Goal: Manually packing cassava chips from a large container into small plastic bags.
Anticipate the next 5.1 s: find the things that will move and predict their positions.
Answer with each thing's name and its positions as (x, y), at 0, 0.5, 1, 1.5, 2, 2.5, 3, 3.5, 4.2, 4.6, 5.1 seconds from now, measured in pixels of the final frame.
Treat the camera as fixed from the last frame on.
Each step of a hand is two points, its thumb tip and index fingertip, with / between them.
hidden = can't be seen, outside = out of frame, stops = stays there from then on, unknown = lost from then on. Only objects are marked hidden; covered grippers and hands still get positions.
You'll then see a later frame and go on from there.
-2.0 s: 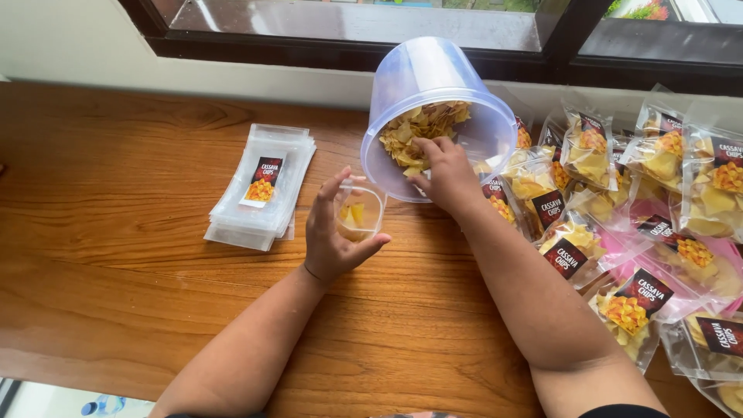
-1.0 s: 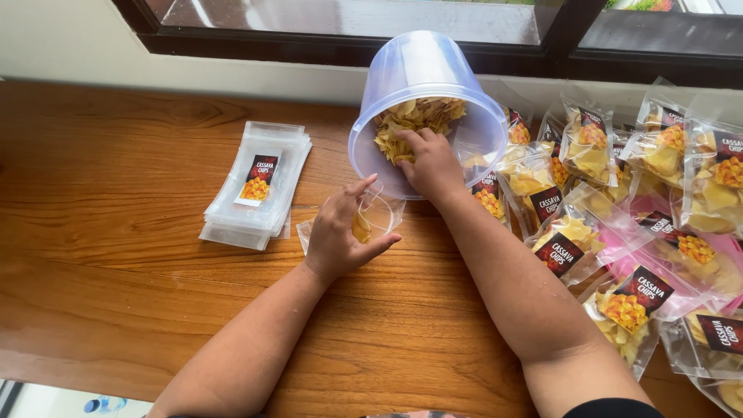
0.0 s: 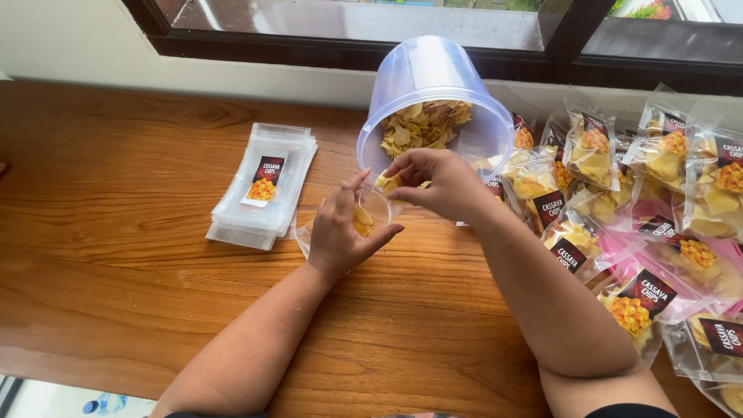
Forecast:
left hand: (403, 229)/(368, 169) (401, 234)/(369, 172) (385, 213)/(345, 165) (386, 213)/(346, 164) (393, 221)/(359, 168) (394, 220)/(360, 168) stops
right hand: (392, 198)/(391, 175) (394, 194)/(396, 191) (400, 211)/(404, 205) (413, 228)/(413, 220) (435, 166)/(435, 162) (426, 173)/(422, 158) (417, 164)/(397, 158) (413, 177)/(406, 142) (403, 162)/(405, 139) (418, 159)/(413, 144) (420, 142)/(424, 129)

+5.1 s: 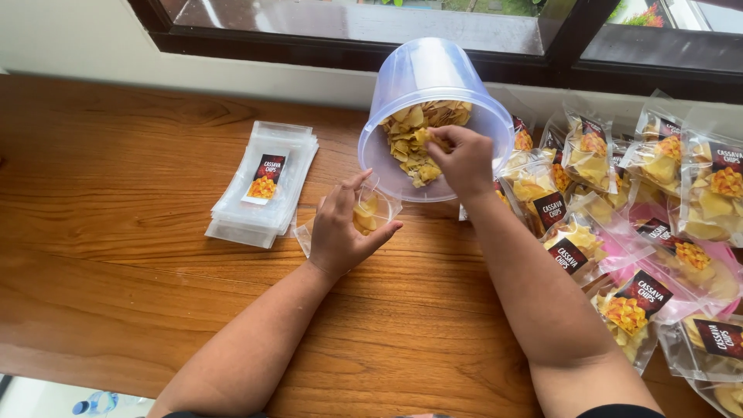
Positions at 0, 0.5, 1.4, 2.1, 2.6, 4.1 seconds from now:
clear zip bag of chips: (365, 215) (366, 218) (379, 228) (378, 225) (367, 215) (375, 219)
pinch of cassava chips: (426, 138) (409, 160) (394, 217) hidden hidden hidden
left hand: (400, 226)/(368, 171) (403, 227)/(371, 173) (413, 243)/(387, 181) (410, 241)/(383, 181) (395, 226)/(356, 167) (402, 228)/(376, 169)
right hand: (422, 145)/(426, 132) (411, 166)/(415, 155) (408, 213)/(390, 201) (404, 205)/(396, 204) (446, 218)/(440, 203) (431, 185)/(424, 179)

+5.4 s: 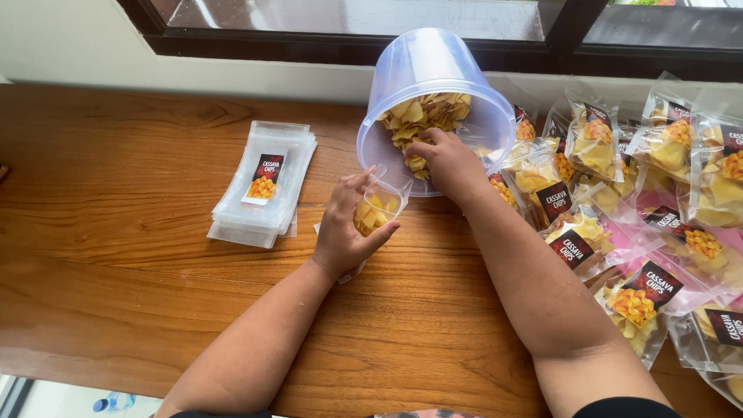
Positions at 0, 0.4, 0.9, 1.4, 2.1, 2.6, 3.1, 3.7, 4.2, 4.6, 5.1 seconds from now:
clear zip bag of chips: (373, 215) (373, 214) (372, 214) (372, 213) (369, 213) (373, 216) (377, 216) (389, 198) (374, 214) stops
pinch of cassava chips: hidden hidden hidden (422, 137) (422, 133) (404, 179) (389, 202) hidden hidden hidden hidden
left hand: (398, 224)/(370, 167) (398, 224)/(372, 168) (397, 225)/(371, 167) (398, 224)/(370, 167) (397, 220)/(367, 169) (399, 227)/(372, 171) (402, 231)/(378, 173) (416, 240)/(362, 163) (406, 233)/(366, 177) (397, 228)/(364, 178) (392, 226)/(359, 176)
right hand: (428, 166)/(412, 155) (423, 181)/(412, 147) (419, 159)/(417, 143) (420, 144)/(418, 133) (413, 151)/(416, 129) (408, 199)/(403, 182) (411, 203)/(401, 203) (417, 201)/(429, 205) (396, 215)/(394, 214) (433, 182)/(426, 157) (421, 161)/(406, 151)

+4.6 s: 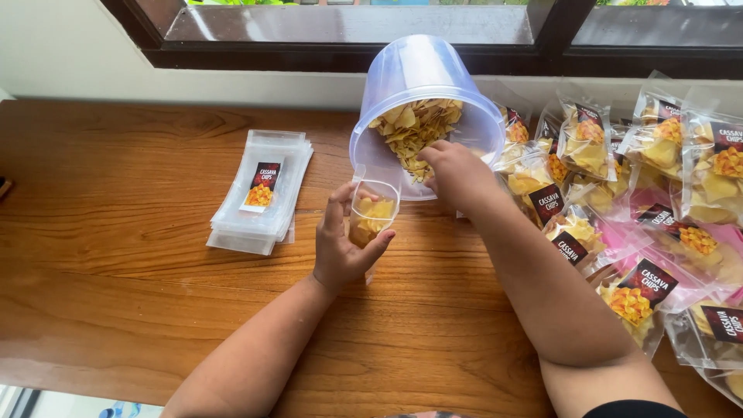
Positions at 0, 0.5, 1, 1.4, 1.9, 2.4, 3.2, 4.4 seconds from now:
pinch of cassava chips: hidden hidden hidden (414, 150) (415, 167) (399, 207) hidden hidden
left hand: (392, 232)/(358, 183) (387, 230)/(354, 181) (382, 221)/(352, 177) (390, 226)/(366, 180) (395, 231)/(371, 185) (400, 240)/(380, 194) (384, 222)/(352, 178) (388, 224)/(357, 178)
right hand: (429, 185)/(421, 161) (416, 164)/(402, 154) (414, 157)/(407, 157) (423, 144)/(410, 142) (410, 174)/(410, 160) (423, 203)/(403, 198) (418, 181)/(412, 146) (410, 159)/(403, 153)

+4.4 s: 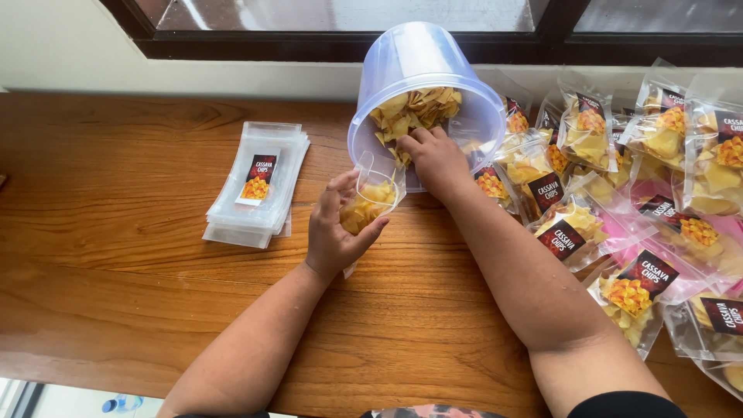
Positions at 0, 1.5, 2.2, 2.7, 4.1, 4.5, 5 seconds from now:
clear zip bag of chips: (368, 204) (375, 209) (381, 216) (331, 201) (366, 213) stops
pinch of cassava chips: hidden (423, 125) (397, 201) hidden hidden hidden hidden
left hand: (388, 220)/(356, 173) (394, 221)/(367, 178) (402, 232)/(381, 185) (365, 220)/(312, 183) (384, 239)/(342, 192) stops
right hand: (411, 153)/(403, 147) (420, 130)/(422, 115) (423, 203)/(402, 203) (449, 217)/(442, 203) (407, 167)/(398, 150) (420, 167)/(418, 143) (413, 169)/(405, 146)

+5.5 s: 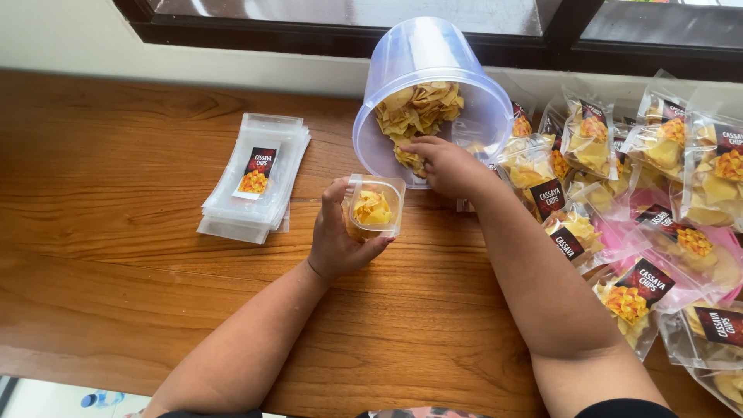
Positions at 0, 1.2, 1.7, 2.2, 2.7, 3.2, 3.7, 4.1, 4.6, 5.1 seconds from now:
clear zip bag of chips: (371, 210) (373, 209) (371, 203) (367, 203) (378, 210) (381, 211) (350, 197) (363, 198) (359, 207) (359, 208)
pinch of cassava chips: hidden (402, 150) (421, 124) (392, 160) (407, 167) hidden hidden hidden hidden hidden
left hand: (389, 237)/(352, 187) (387, 233)/(350, 187) (392, 218)/(364, 170) (388, 213)/(358, 170) (396, 226)/(374, 178) (401, 228)/(376, 181) (388, 213)/(321, 179) (375, 211)/(338, 169) (370, 227)/(360, 165) (368, 201)/(373, 192)
right hand: (427, 168)/(409, 148) (415, 152)/(407, 147) (421, 133)/(427, 113) (400, 163)/(401, 149) (406, 191)/(404, 178) (428, 193)/(409, 185) (375, 218)/(380, 194) (389, 188)/(392, 173) (376, 203)/(382, 196) (376, 195)/(385, 192)

